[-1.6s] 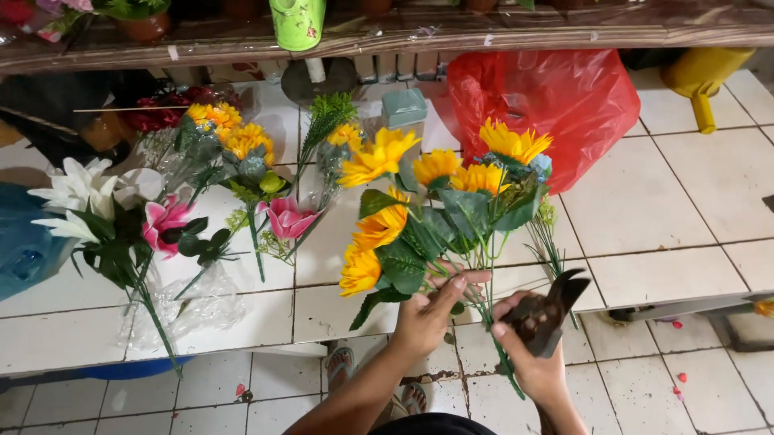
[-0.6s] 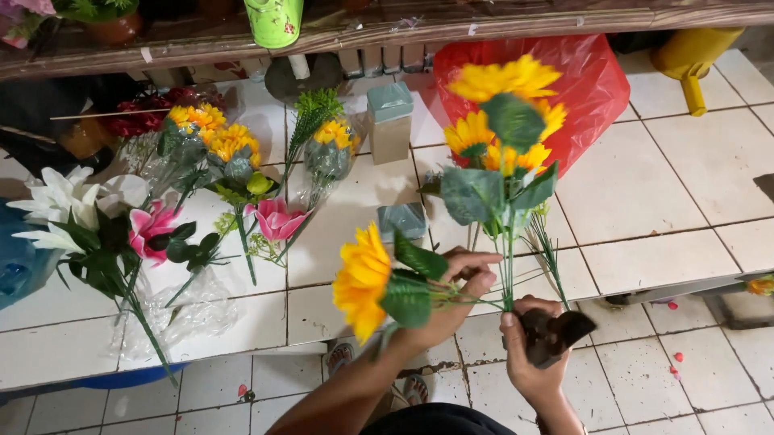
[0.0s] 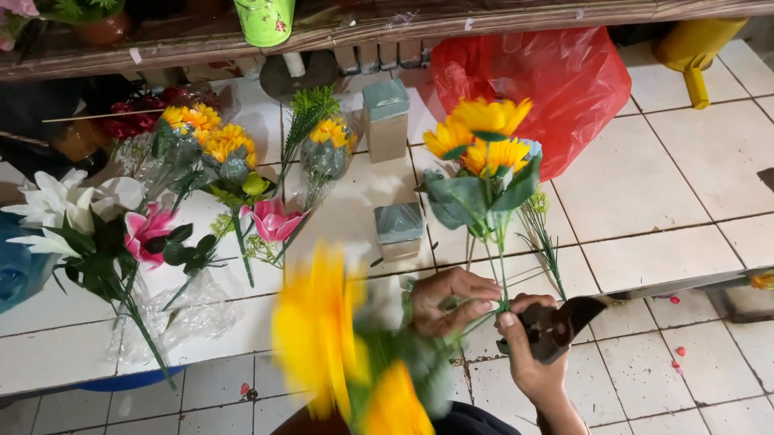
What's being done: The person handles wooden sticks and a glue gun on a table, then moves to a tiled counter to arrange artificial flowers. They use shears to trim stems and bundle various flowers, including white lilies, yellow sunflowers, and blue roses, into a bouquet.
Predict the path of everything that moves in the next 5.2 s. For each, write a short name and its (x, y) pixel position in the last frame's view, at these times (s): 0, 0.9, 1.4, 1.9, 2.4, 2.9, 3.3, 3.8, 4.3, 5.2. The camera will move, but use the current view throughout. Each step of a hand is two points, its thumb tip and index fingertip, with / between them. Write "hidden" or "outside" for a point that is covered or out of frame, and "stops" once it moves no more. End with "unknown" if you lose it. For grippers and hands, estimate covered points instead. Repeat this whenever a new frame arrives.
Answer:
artificial sunflower bunch: (478, 217) (453, 217) (485, 198) (494, 202) (518, 177) (514, 197) (528, 195) (520, 191) stops
dark pruning shears: (560, 326) (557, 359) (560, 327) (556, 321) (571, 284) (609, 338) (530, 306) (527, 295) (540, 286) (537, 282)
left hand: (488, 303)/(487, 298) (481, 275)/(476, 270) (478, 294)/(473, 276) (466, 285)/(475, 280) (505, 240)/(510, 235) (524, 245)/(527, 247) (537, 235)/(547, 237) (528, 229)/(536, 235) (530, 233)/(533, 241) (526, 235)/(530, 241)
right hand: (504, 317)/(514, 311) (502, 325)/(514, 322) (507, 302)/(523, 301) (505, 298)/(522, 296) (532, 272)/(547, 267) (562, 316)/(557, 313) (501, 306)/(501, 310) (497, 283)/(499, 296) (508, 276)/(510, 289) (513, 288)/(508, 296)

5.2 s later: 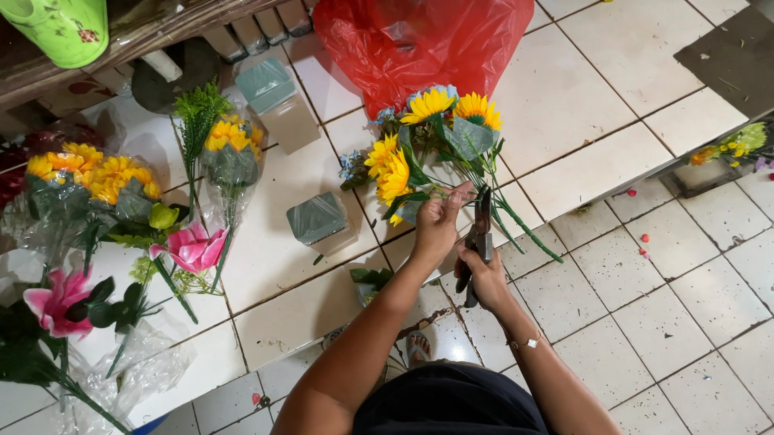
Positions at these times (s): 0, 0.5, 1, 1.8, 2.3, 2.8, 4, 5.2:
artificial sunflower bunch: (441, 151) (442, 150) (453, 170) (453, 170) (453, 170) (460, 152) (443, 162) (451, 145)
dark pruning shears: (480, 236) (481, 238) (531, 246) (428, 350) (498, 233) (505, 225) (537, 261) (572, 243)
single sunflower stem: hidden hidden (404, 200) (327, 295) (259, 269) (267, 261) (247, 261) (247, 261)
left hand: (456, 193)/(462, 198) (455, 191)/(463, 195) (440, 222)/(440, 229) (374, 331)/(382, 337) (291, 292)/(291, 297) (284, 292)/(299, 293) (442, 276)/(456, 260) (441, 200)/(447, 194)
right hand: (458, 249)/(456, 257) (462, 249)/(461, 269) (492, 248)/(492, 249) (396, 356)/(398, 354) (492, 243)/(510, 241) (481, 235)/(493, 233) (495, 258)/(506, 251) (528, 239)/(533, 233)

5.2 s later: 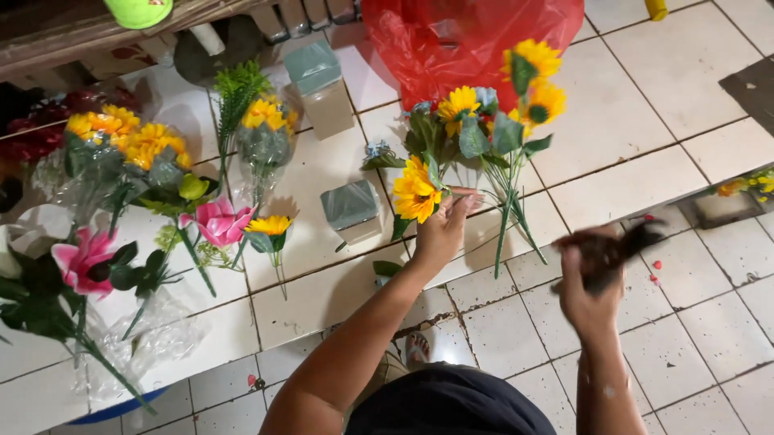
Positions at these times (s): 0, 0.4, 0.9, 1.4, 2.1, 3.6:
artificial sunflower bunch: (490, 145) (485, 136) (471, 151) (472, 165) (454, 174) (445, 161)
dark pruning shears: (608, 254) (516, 271) (526, 234) (530, 240) (555, 242) (543, 251)
left hand: (475, 198)/(481, 193) (504, 190)/(515, 184) (484, 194)/(490, 188) (507, 193)/(528, 167) (532, 199)/(548, 174) (496, 193)/(520, 172)
right hand: (563, 245)/(567, 240) (493, 279)/(477, 265) (510, 230)/(496, 237) (515, 241)/(501, 240) (534, 248)/(534, 229) (519, 247)/(517, 266)

